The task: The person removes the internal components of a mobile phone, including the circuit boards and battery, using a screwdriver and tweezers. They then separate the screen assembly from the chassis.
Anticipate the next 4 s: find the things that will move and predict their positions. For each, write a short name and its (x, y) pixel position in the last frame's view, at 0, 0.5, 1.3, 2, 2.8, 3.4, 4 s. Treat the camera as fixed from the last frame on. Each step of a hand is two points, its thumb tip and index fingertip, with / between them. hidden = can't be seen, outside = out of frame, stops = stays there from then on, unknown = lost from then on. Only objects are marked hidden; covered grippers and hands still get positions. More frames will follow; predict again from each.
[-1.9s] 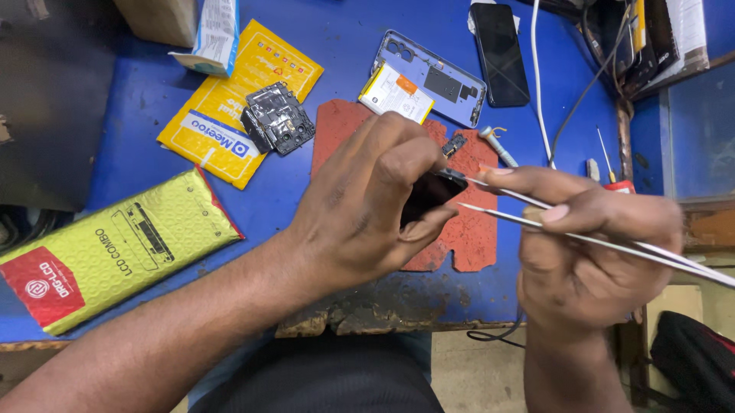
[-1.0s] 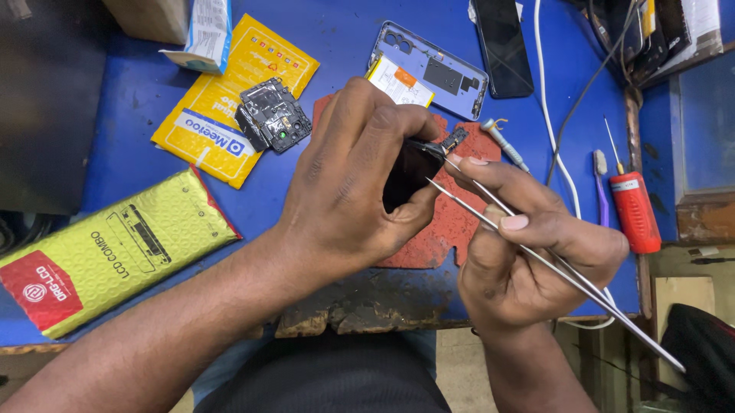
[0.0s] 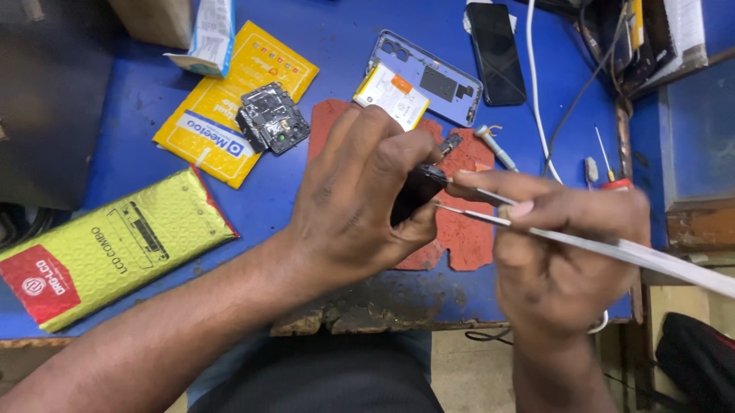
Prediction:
metal tweezers: (586, 241) (603, 208) (599, 208) (543, 311) (582, 273) (579, 257) (565, 244)
phone chassis frame: (425, 177) (427, 207) (412, 219) (405, 220) (402, 228) (405, 225) (411, 216)
phone screen assembly with orange flex cable: (412, 197) (417, 218) (404, 229) (396, 229) (396, 238) (395, 236) (403, 225)
left hand: (438, 198)/(424, 140) (438, 201)/(436, 178) (422, 211)/(434, 187) (422, 219)/(423, 191) (423, 217)/(422, 197) (420, 221)/(426, 192) (418, 223)/(427, 191)
right hand: (510, 205)/(538, 202) (530, 199)/(551, 196) (526, 205)/(540, 202) (477, 256)/(486, 252) (486, 255)/(520, 235) (492, 245)/(517, 231) (495, 229)/(513, 222)

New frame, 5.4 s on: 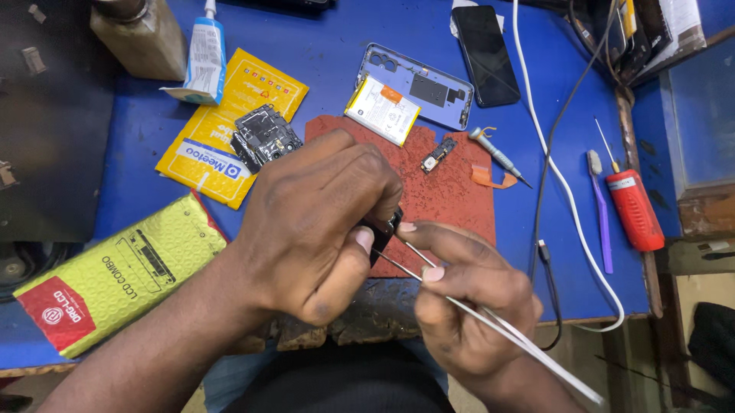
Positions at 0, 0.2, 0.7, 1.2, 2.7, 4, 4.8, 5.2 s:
metal tweezers: (488, 319) (516, 266) (476, 291) (450, 270) (453, 227) stops
phone chassis frame: (381, 224) (376, 221) (347, 208) (344, 199) (348, 143) (350, 174) (283, 175) (259, 155)
phone screen assembly with orange flex cable: (379, 239) (362, 234) (340, 220) (355, 246) (360, 202) (374, 217) (401, 340) (502, 343)
left hand: (359, 250)/(372, 211) (384, 242)/(372, 211) (385, 207)/(356, 203) (367, 192)/(327, 195) (268, 84)/(360, 76) (309, 144)/(403, 133) (154, 40)/(324, 53) (107, 26)/(274, 37)
right hand: (413, 292)/(450, 273) (448, 252)/(466, 243) (408, 270)/(427, 256) (406, 267)/(412, 259) (351, 192)/(358, 161) (366, 223)/(384, 214) outside/(440, 400) (602, 403)/(614, 401)

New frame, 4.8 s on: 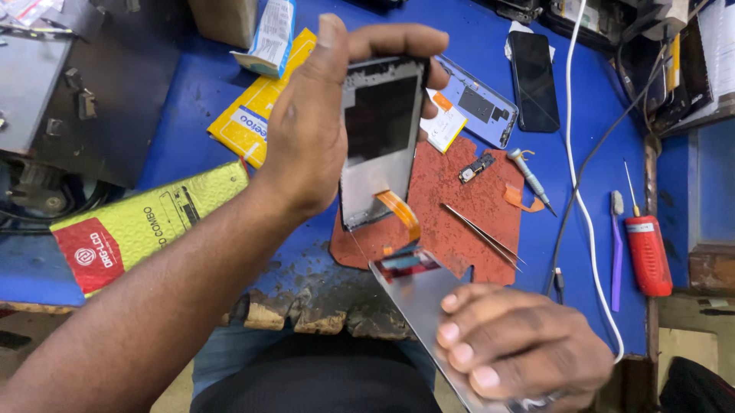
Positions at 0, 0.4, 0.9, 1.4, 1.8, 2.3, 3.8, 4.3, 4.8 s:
phone chassis frame: (379, 143) (359, 122) (373, 137) (402, 157) (398, 175) (372, 209) (360, 231) (357, 233) (351, 238)
phone screen assembly with orange flex cable: (442, 321) (521, 347) (652, 176) (581, 151) stops
red electric screwdriver tool: (648, 254) (648, 254) (648, 254) (653, 230) (734, 241) (585, 234) (555, 217) (548, 226) (532, 231)
left hand: outside/(436, 42) outside/(396, 20) (310, 21)/(408, 33) (379, 42)/(445, 67) (376, 68)/(454, 86) (421, 111)/(455, 160) (430, 147)/(441, 193) (430, 151)/(441, 202) (437, 160)/(435, 212)
right hand: (486, 396)/(486, 373) (621, 409)/(629, 410) (684, 203)/(694, 197) (657, 221)/(672, 203) (694, 241)/(730, 237) (563, 234)/(603, 216) (559, 215)/(579, 203) (555, 224)/(568, 211) (538, 240)/(550, 215)

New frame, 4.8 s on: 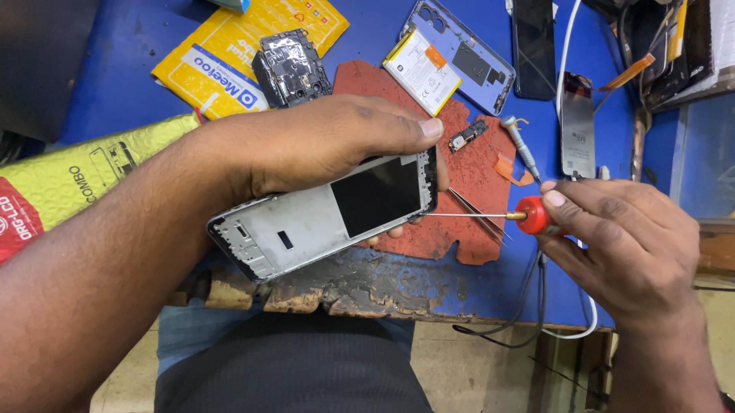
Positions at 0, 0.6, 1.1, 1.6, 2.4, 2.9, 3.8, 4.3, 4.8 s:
phone chassis frame: (328, 211) (328, 207) (326, 204) (325, 202) (325, 195) (334, 186) (331, 119) (332, 108) (327, 99)
red electric screwdriver tool: (536, 216) (508, 217) (480, 215) (454, 219) (423, 226) (410, 229) (427, 237) (442, 242) (445, 245)
left hand: (438, 123)/(428, 187) (431, 129)/(421, 177) (424, 117)/(420, 166) (418, 112)/(419, 165) (415, 103)/(416, 143) (415, 90)/(416, 133) outside/(402, 35) outside/(387, 32) outside/(370, 1)
right hand: (533, 223)/(553, 198) (502, 226)/(525, 199) (479, 221)/(493, 199) (455, 230)/(464, 206) (427, 240)/(430, 210) (418, 238)/(417, 214) (421, 245)/(431, 219) (436, 252)/(450, 219) (433, 254)/(453, 219)

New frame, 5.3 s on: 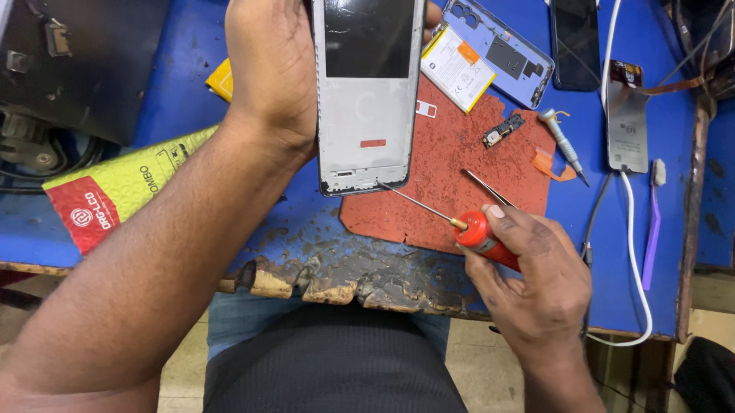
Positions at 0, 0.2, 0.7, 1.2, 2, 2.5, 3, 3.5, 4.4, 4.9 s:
phone chassis frame: (367, 86) (366, 84) (363, 82) (362, 74) (337, 50) (286, 20) outside outside outside outside
red electric screwdriver tool: (483, 236) (477, 236) (466, 236) (459, 235) (442, 251) (431, 245) (421, 235) (412, 227) (403, 222) (397, 214)
right hand: (470, 242)/(494, 208) (463, 243)/(488, 209) (453, 241)/(474, 207) (445, 242)/(470, 207) (423, 261)/(454, 223) (406, 257)/(438, 218) (394, 248)/(428, 204) (382, 241)/(415, 200) (372, 237)/(405, 192) (366, 230)/(400, 184)

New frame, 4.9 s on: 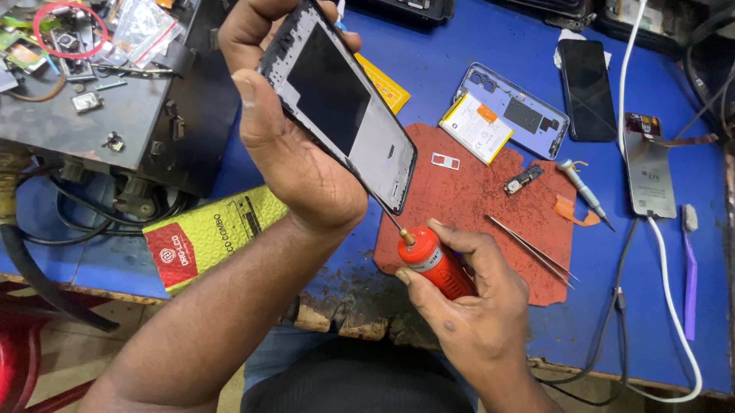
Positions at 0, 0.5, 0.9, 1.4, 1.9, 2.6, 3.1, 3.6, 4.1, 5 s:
phone chassis frame: (341, 110) (346, 110) (354, 109) (373, 116) (424, 115) (480, 101) (476, 68) (471, 66) (519, 87) (544, 241)
red electric screwdriver tool: (433, 260) (433, 251) (435, 246) (446, 244) (468, 247) (512, 261) (513, 278) (501, 279) (579, 270) (624, 305)
left hand: (240, 83)/(298, 36) (255, 91)/(310, 22) (267, 102)/(320, 26) (309, 120)/(348, 27) (384, 150)/(398, 30) (463, 206)/(436, 15) (509, 163)/(445, 45) (506, 142)/(433, 114) (503, 167)/outside (495, 213)/(566, 111)
right hand: (406, 274)/(435, 234) (406, 265)/(434, 219) (411, 262)/(437, 214) (419, 258)/(449, 208) (441, 262)/(476, 208) (480, 271)/(521, 225) (479, 289)/(525, 241) (468, 290)/(512, 245) (556, 271)/(603, 239) (605, 295)/(653, 276)

